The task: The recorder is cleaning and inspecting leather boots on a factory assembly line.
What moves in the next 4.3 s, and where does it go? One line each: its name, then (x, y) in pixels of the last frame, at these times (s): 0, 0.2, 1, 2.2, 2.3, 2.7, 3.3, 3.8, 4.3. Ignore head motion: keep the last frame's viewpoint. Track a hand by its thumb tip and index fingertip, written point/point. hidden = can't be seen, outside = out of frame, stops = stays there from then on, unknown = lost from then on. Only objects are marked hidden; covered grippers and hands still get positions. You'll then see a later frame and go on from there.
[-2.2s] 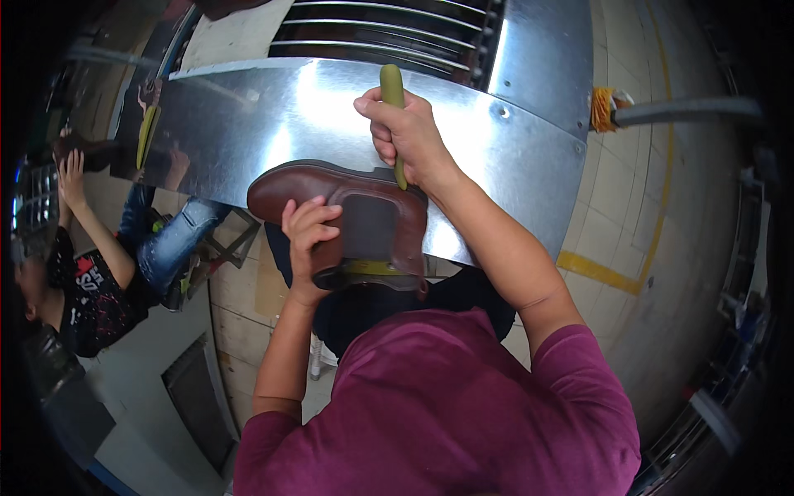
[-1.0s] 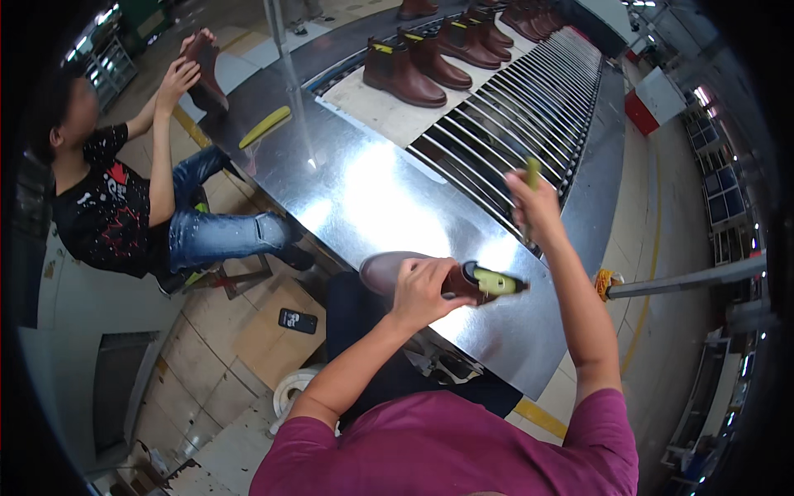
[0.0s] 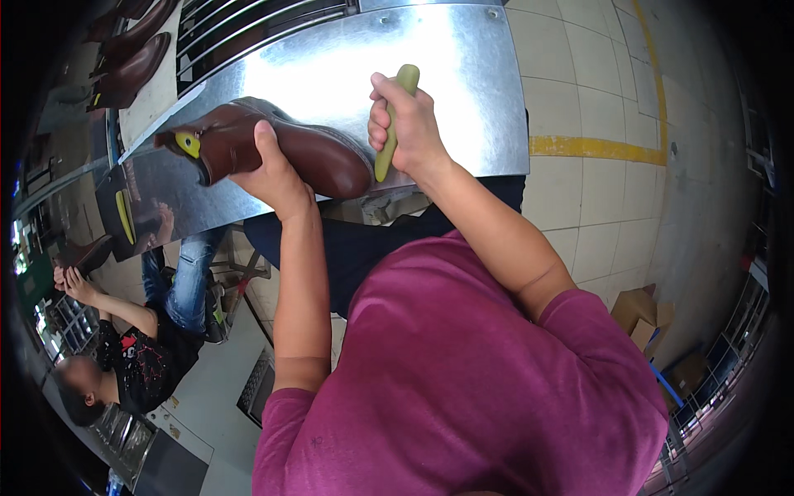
brown leather ankle boot: (273, 151) (267, 155) (275, 135) (254, 447) outside outside hidden hidden hidden
olive-green stick tool: (396, 122) (387, 125) (371, 41) (416, 68) stops
left hand: (264, 124)/(231, 126) (254, 140)/(233, 133) (288, 155)/(269, 100) (266, 457)/(265, 461) outside outside (238, 456)/(230, 452) unknown
right hand: (375, 77)/(378, 97) (366, 80)/(368, 102) (352, 50)/(367, 37) (299, 60)/(293, 63) (296, 65)/(291, 69) (298, 69)/(293, 71) (306, 90)/(298, 93) (306, 87)/(304, 90) (321, 97)/(316, 99)

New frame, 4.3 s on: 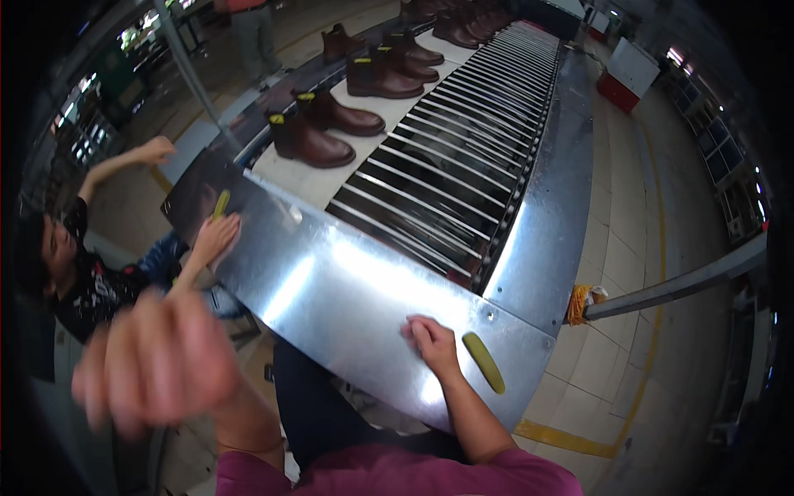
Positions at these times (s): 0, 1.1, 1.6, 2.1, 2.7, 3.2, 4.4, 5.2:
brown leather ankle boot: (308, 143) (301, 212) (381, 330) (383, 332) (338, 320) (346, 295) (319, 285) (371, 346)
left hand: (104, 372)/(124, 384) (278, 211)/(312, 201) (360, 333)/(367, 328) (363, 327)/(373, 329) (305, 338)/(330, 311) (290, 278)/(329, 251) (261, 235)/(327, 241) (303, 316)/(345, 295)
right hand: (417, 327)/(411, 322) (403, 325)/(398, 313) (481, 355)/(491, 340) (478, 355)/(495, 340) (476, 353)/(495, 339) (344, 367)/(393, 313) (297, 362)/(335, 328) (381, 388)/(406, 351)

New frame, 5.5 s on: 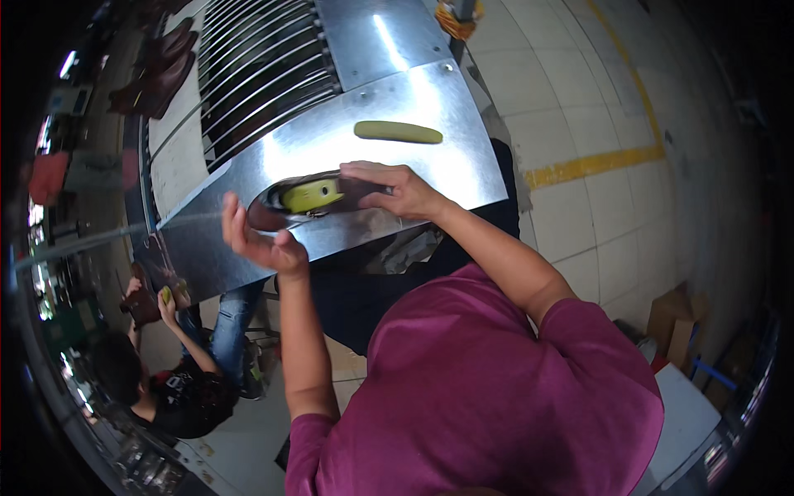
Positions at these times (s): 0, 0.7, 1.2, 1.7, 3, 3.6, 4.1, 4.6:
brown leather ankle boot: (316, 198) (336, 189) (338, 188) (338, 189) (300, 199) (315, 197) (314, 195) (204, 224)
left hand: (291, 215)/(266, 186) (350, 195)/(337, 171) (339, 194)/(330, 153) (352, 193)/(337, 172) (274, 227)/(258, 219) (326, 215)/(341, 192) (320, 225)/(317, 193) (198, 243)/(218, 204)
right hand: (362, 206)/(343, 172) (348, 211)/(337, 176) (349, 204)/(336, 172) (349, 210)/(345, 168) (346, 223)/(322, 179) (340, 226)/(323, 187) (344, 226)/(327, 176) (235, 264)/(211, 208)

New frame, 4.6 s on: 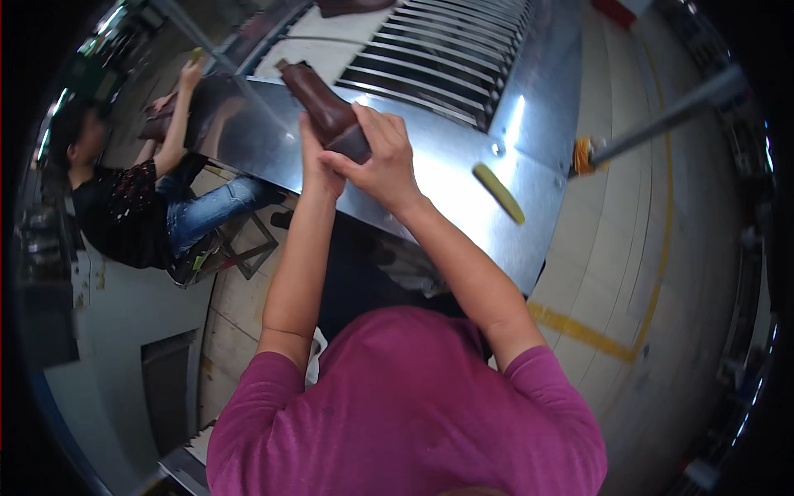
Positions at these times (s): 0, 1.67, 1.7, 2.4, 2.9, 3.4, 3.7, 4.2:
brown leather ankle boot: (328, 112) (342, 94) (345, 104) (369, 188) (372, 184) (361, 144) (374, 147) (424, 160)
olive-green stick tool: (499, 193) (499, 193) (499, 193) (493, 182) (466, 170) (401, 97) (433, 115) (496, 159)
left hand: (299, 118)/(339, 111) (304, 99)/(342, 106) (300, 109)/(339, 115) (333, 173)/(339, 161) (343, 179)/(345, 162) (352, 196)/(328, 131) (361, 208)/(348, 140) (387, 222)/(409, 160)
right hand: (326, 161)/(359, 107) (331, 139)/(367, 93) (341, 151)/(371, 103) (482, 196)/(498, 176) (464, 179)/(469, 156) (373, 115)/(383, 86) (397, 127)/(405, 104) (463, 164)/(474, 137)

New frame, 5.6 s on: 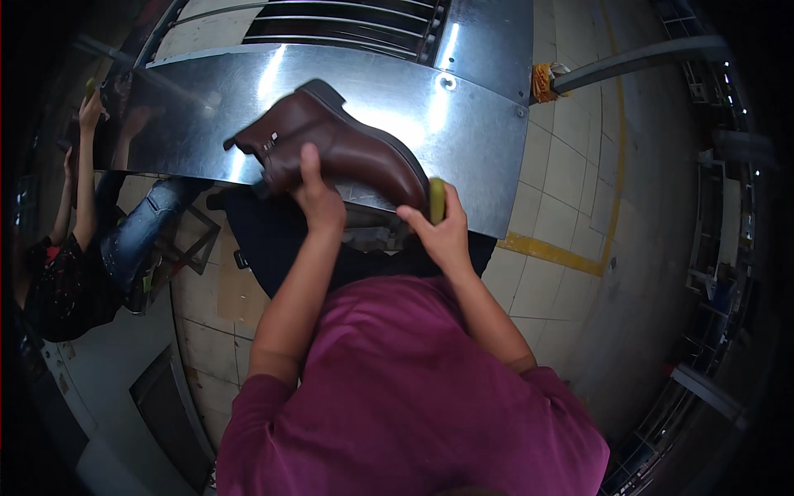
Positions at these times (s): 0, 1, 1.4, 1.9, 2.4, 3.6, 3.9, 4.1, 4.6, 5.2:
brown leather ankle boot: (329, 149) (324, 126) (322, 126) (319, 125) (321, 126) (329, 130) (328, 125) (323, 130) (328, 128) (327, 123)
olive-green stick tool: (437, 205) (417, 121) (397, 89) (368, 65) (413, 112) (302, 17) (291, 22) (292, 21) (331, 28) (459, 126)
left hand: (307, 154)/(294, 139) (305, 129)/(293, 114) (312, 132)/(296, 120) (308, 129)/(297, 116) (308, 127)/(297, 115) (325, 144)/(316, 136) (328, 137)/(323, 135) (319, 142)/(311, 135) (315, 135)/(309, 125) (340, 100)/(278, 85)
right hand: (410, 207)/(426, 189) (409, 94)/(416, 95) (387, 61)/(396, 65) (358, 41)/(373, 43) (406, 80)/(413, 86) (300, 11)/(309, 13) (292, 20)/(295, 30) (292, 17)/(295, 39) (331, 25)/(337, 47) (441, 99)/(432, 104)

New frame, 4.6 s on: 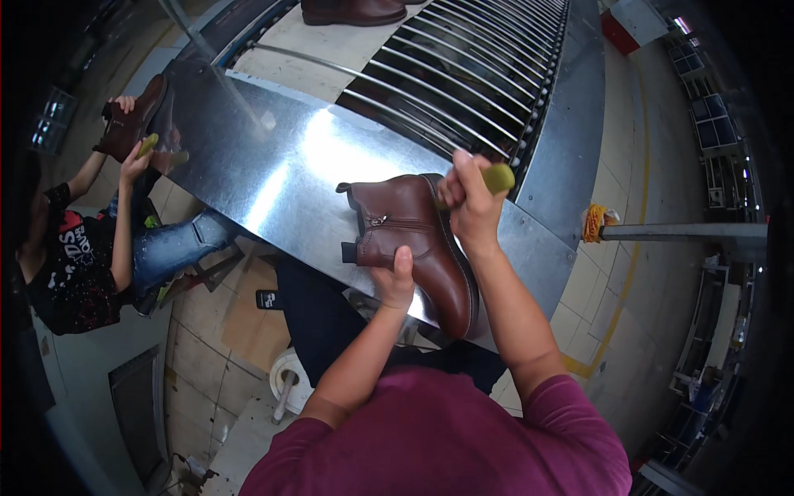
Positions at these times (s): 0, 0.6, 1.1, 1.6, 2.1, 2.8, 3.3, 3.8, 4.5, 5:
brown leather ankle boot: (416, 242) (422, 243) (408, 238) (411, 234) (415, 237) (415, 256) (410, 272) (427, 259) (415, 235) (410, 229)
olive-green stick tool: (484, 185) (521, 282) (491, 278) (491, 246) (499, 253) (501, 294) (510, 304) (522, 300) (486, 241) (473, 213)
left hand: (405, 248)/(394, 227) (439, 224)/(387, 188) (425, 218)/(393, 188) (425, 237)/(395, 208) (432, 243)/(402, 216) (435, 252)/(401, 218) (414, 287)/(394, 234) (443, 268)/(406, 232) (429, 244)/(397, 208) (425, 240)/(394, 209)
right hand: (463, 152)/(460, 177) (525, 251)/(513, 249) (502, 249)/(487, 260) (495, 217)/(482, 231) (494, 228)/(487, 241) (499, 265)/(490, 279) (518, 276)/(501, 277) (522, 274)/(510, 284) (474, 230)/(464, 239) (465, 196)/(456, 212)

